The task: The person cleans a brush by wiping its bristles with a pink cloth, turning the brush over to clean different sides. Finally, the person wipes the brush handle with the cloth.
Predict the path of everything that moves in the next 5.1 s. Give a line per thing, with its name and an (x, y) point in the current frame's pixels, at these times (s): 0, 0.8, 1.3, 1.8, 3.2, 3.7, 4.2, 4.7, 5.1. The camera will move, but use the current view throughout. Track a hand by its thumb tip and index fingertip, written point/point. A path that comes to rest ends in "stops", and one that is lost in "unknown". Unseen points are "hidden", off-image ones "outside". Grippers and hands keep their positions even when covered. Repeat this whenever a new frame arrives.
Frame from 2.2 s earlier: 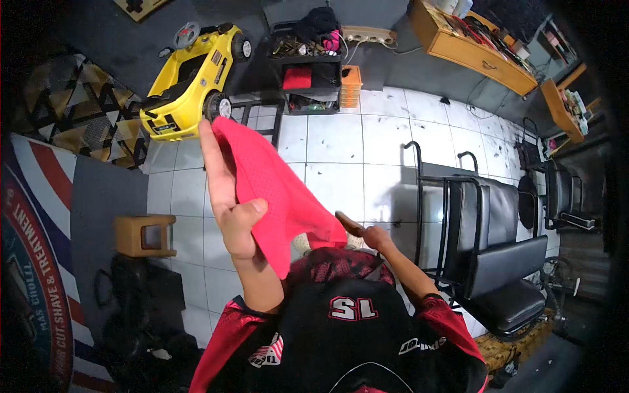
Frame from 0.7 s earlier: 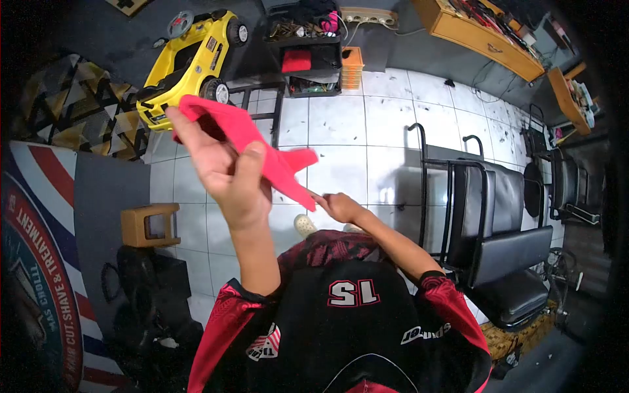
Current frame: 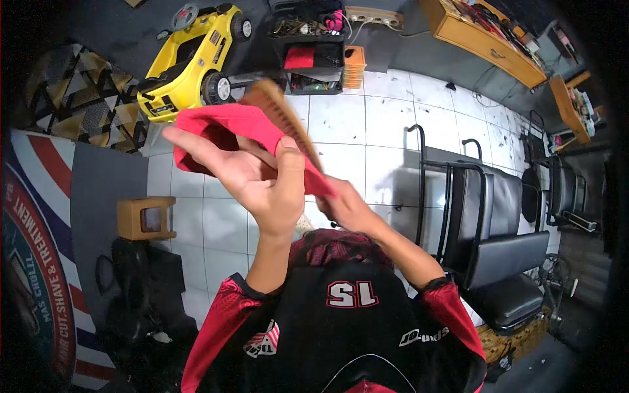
pink cloth: (251, 128) (243, 132) (203, 164) (237, 139) (218, 161) (266, 126) (253, 168) (300, 146) (280, 161)
wooden brush: (285, 120) (332, 117) (326, 207) (308, 132) (351, 224) (317, 150) (348, 210) (323, 145) (341, 215)
left hand: (285, 144)/(186, 121) (268, 146)/(178, 128) (183, 164)/(148, 154) (261, 153)/(171, 135) (214, 186)/(149, 108) (290, 157)/(234, 99) (225, 172)/(197, 104) (305, 168)/(253, 85) (270, 179)/(226, 89)
right hand: (322, 184)/(318, 199) (352, 165)/(343, 179) (339, 214)/(345, 217) (327, 188)/(317, 207) (362, 225)/(362, 224) (344, 191)/(331, 206) (356, 215)/(364, 219) (335, 189)/(327, 205) (354, 222)/(360, 223)

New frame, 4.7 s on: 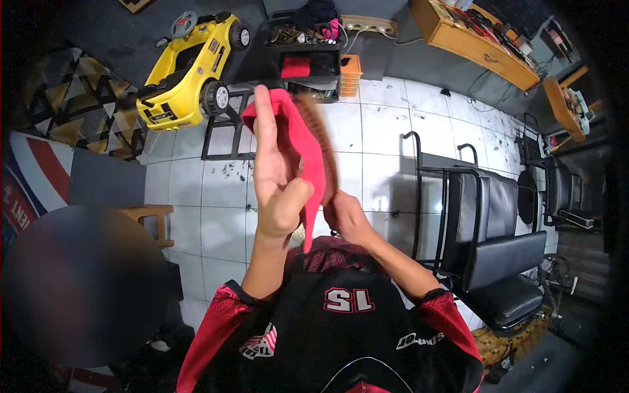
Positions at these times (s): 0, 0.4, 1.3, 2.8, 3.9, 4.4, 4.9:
pink cloth: (303, 152) (284, 166) (294, 166) (342, 161) (352, 160) (333, 160) (337, 164)
wooden brush: (322, 152) (339, 222) (339, 204) (339, 145) (329, 156) (360, 194) (310, 171)
left hand: (308, 173)/(257, 93) (276, 183)/(231, 96) (291, 187)/(233, 98) (345, 190)/(309, 96) (351, 183)/(302, 91) (327, 176)/(270, 93) (337, 193)/(271, 91)
right hand: (335, 195)/(327, 211) (352, 228)/(358, 229) (350, 213)/(353, 217) (355, 184)/(341, 195) (345, 185)/(338, 187) (368, 204)/(370, 216) (333, 191)/(334, 194)

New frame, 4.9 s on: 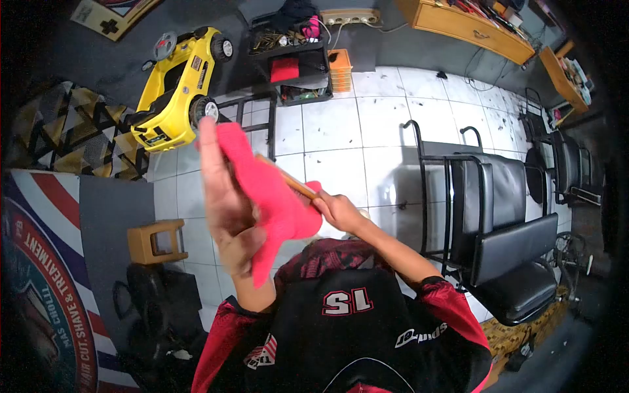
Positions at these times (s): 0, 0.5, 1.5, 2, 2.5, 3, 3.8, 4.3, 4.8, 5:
pink cloth: (273, 196) (270, 195) (286, 186) (260, 211) (266, 193) (240, 206) (256, 212) (295, 212) (241, 223) (254, 225)
wooden brush: (293, 182) (338, 171) (333, 140) (338, 206) (302, 156) (329, 207) (309, 202) (335, 147) (338, 213) (350, 200)
left hand: (268, 230)/(208, 132) (260, 219)/(218, 136) (265, 192)/(261, 153) (203, 218)/(204, 209) (242, 177)/(229, 170) (191, 201)/(183, 180) (239, 232)/(208, 169) (277, 223)/(271, 174) (213, 242)/(189, 175) (225, 232)/(204, 176)
right hand: (317, 200)/(320, 201) (355, 189)/(360, 198) (347, 178)/(340, 195) (351, 213)/(358, 217) (324, 201)/(319, 207) (345, 213)/(354, 216) (325, 212)/(334, 214) (353, 173)/(350, 192) (348, 219)/(358, 221) (358, 211)/(365, 219)

